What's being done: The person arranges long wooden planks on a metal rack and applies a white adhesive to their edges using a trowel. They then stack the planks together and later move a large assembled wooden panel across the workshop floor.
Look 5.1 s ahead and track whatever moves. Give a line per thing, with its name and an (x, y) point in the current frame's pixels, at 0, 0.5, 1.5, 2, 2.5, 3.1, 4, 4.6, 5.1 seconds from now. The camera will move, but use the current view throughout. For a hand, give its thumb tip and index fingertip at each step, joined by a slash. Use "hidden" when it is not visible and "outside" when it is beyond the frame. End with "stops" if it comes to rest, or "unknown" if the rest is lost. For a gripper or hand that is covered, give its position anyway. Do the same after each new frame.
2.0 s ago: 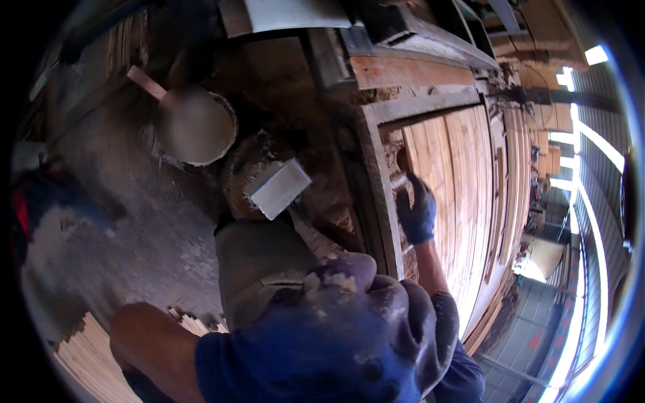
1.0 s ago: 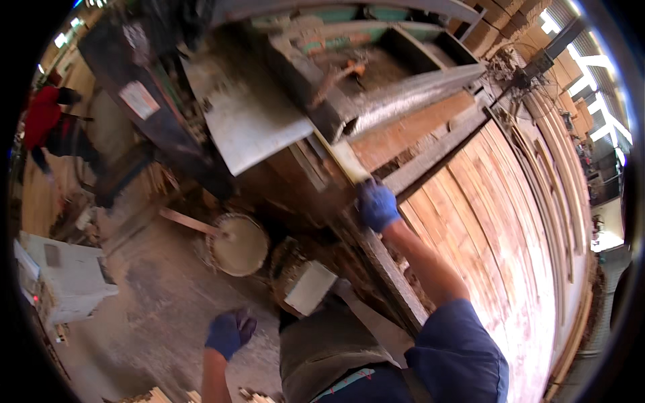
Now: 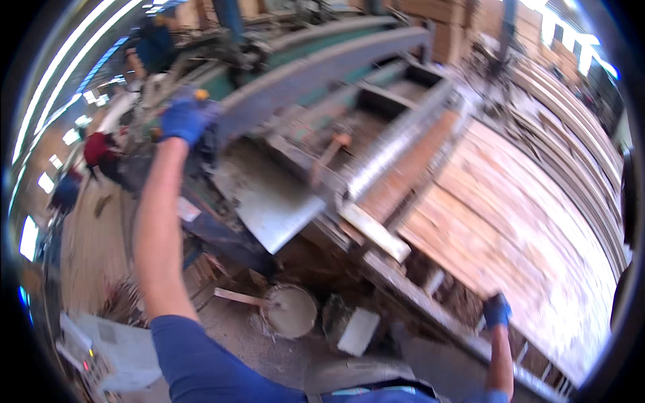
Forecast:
large glued wooden plank panel: (524, 237) (506, 237) (482, 258) (434, 264) (434, 264) (434, 264) hidden hidden hidden
left hand: (212, 104)/(197, 90) (229, 220)/(221, 193) (234, 395)/(229, 385) outside (72, 345)/(66, 333) (58, 269)/(57, 261) (95, 205)/(97, 208) (105, 202)/(106, 204) (105, 169)/(106, 171)
right hand: (487, 301)/(494, 301) (451, 270)/(457, 270) (441, 276)/(443, 274) (194, 361)/(191, 358) (103, 317)/(100, 315) (143, 280)/(148, 280) (142, 215)/(147, 214) (121, 165)/(122, 166) (126, 153)/(127, 154)

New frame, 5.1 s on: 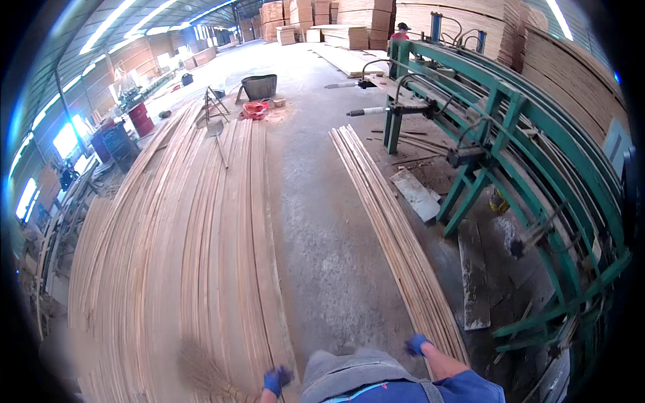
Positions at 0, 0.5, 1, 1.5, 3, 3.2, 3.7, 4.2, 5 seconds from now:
large glued wooden plank panel: hidden (385, 51) (385, 51) (385, 51) (385, 51) (385, 51) (385, 51) (395, 54) (406, 56)
left hand: (291, 365)/(292, 366) (263, 256)/(261, 258) (266, 183)/(266, 187) (270, 110)/(271, 112) (327, 70)/(328, 72) (342, 65)/(344, 68) (379, 56)/(380, 60) (373, 58)/(375, 59) (374, 60)/(376, 63)
right hand: (406, 348)/(407, 348) (325, 188)/(327, 190) (295, 101)/(295, 102) (309, 80)/(311, 82) (363, 72)/(363, 74) (368, 74)/(367, 76) (399, 78)/(400, 83) (409, 72)/(410, 76) (403, 75)/(403, 79)

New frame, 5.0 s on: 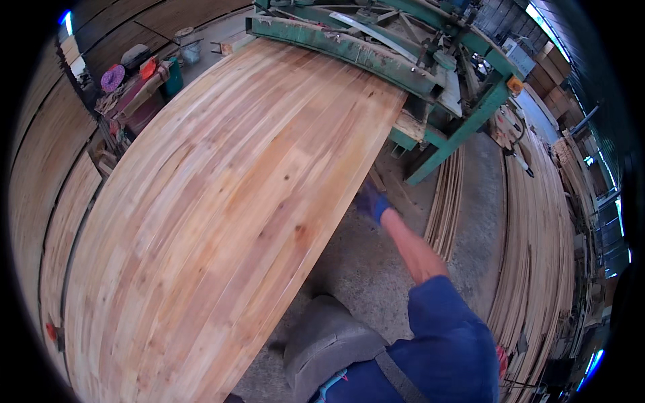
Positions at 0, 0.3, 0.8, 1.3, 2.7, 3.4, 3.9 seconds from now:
large glued wooden plank panel: (212, 212) (222, 201) (229, 209) (189, 297) (209, 338) (256, 276) (263, 275)
left hand: (215, 400)/(217, 384) (232, 363)/(232, 348) (241, 359)/(246, 345) (252, 395)/(248, 379) outside/(298, 395) (432, 342)/(411, 356) (437, 336)/(417, 348)
right hand: (365, 180)/(354, 188) (359, 163)/(354, 166) (326, 244)/(319, 244) (343, 229)/(326, 233) (414, 247)/(402, 254) (405, 276)/(404, 288) (421, 237)/(418, 245)

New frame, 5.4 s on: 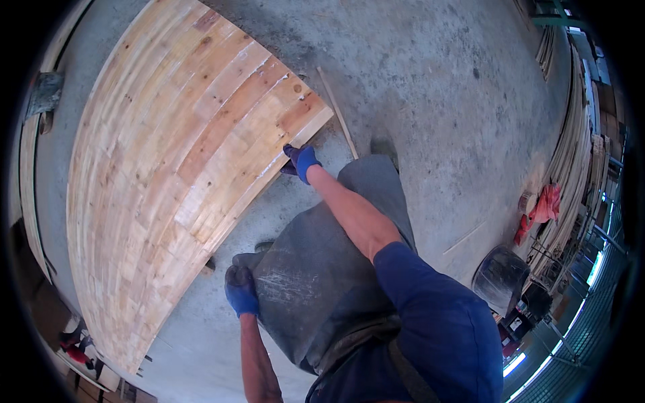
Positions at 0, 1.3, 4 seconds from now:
large glued wooden plank panel: (161, 151) (349, 3) hidden
left hand: (246, 269)/(236, 268) (446, 164)/(441, 172) (590, 88)/(588, 89)
right hand: (284, 145)/(288, 146) (542, 208)/(538, 207) (587, 128)/(585, 128)

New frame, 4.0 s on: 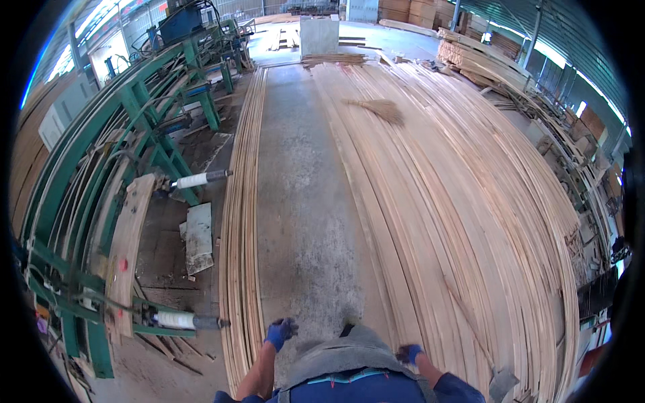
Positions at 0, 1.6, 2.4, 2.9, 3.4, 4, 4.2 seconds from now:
left hand: (285, 321)/(289, 322) (262, 90)/(263, 94) (267, 82)/(269, 83) (268, 62)/(269, 63) (266, 58)/(266, 59) (272, 51)/(273, 51) (272, 51)/(273, 52)
right hand: (396, 352)/(394, 354) (327, 119)/(328, 122) (309, 74)/(308, 76) (303, 62)/(303, 64) (299, 56)/(298, 58) (295, 42)/(295, 43) (292, 41)/(292, 42)

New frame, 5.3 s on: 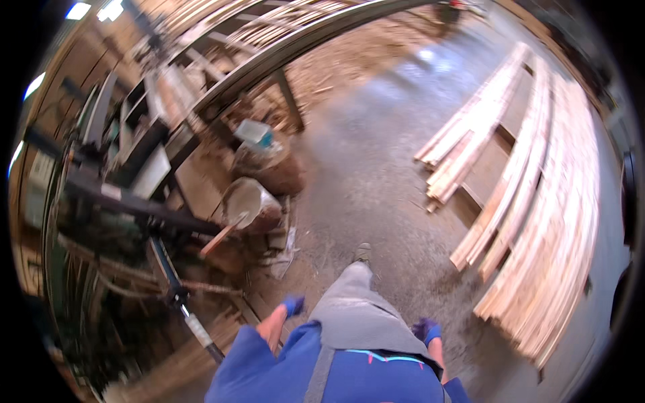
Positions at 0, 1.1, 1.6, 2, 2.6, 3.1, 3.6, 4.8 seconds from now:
wooden stirring stick: (223, 235) (223, 235) (219, 216) (286, 181) (281, 151) (284, 165) (271, 176) (287, 162)
left hand: (303, 294)/(305, 301) (223, 264)/(235, 272) (216, 222)/(217, 224) (275, 175)/(262, 178) (319, 255)/(326, 255) (318, 262)/(324, 260) (327, 259)/(334, 256) (329, 267)/(336, 264)
right hand: (422, 318)/(416, 320) (415, 173)/(416, 178) (302, 177)/(308, 184) (267, 189)/(271, 194) (273, 151)/(281, 156) (278, 166)/(288, 163) (267, 179)/(270, 173) (287, 157)/(292, 149)

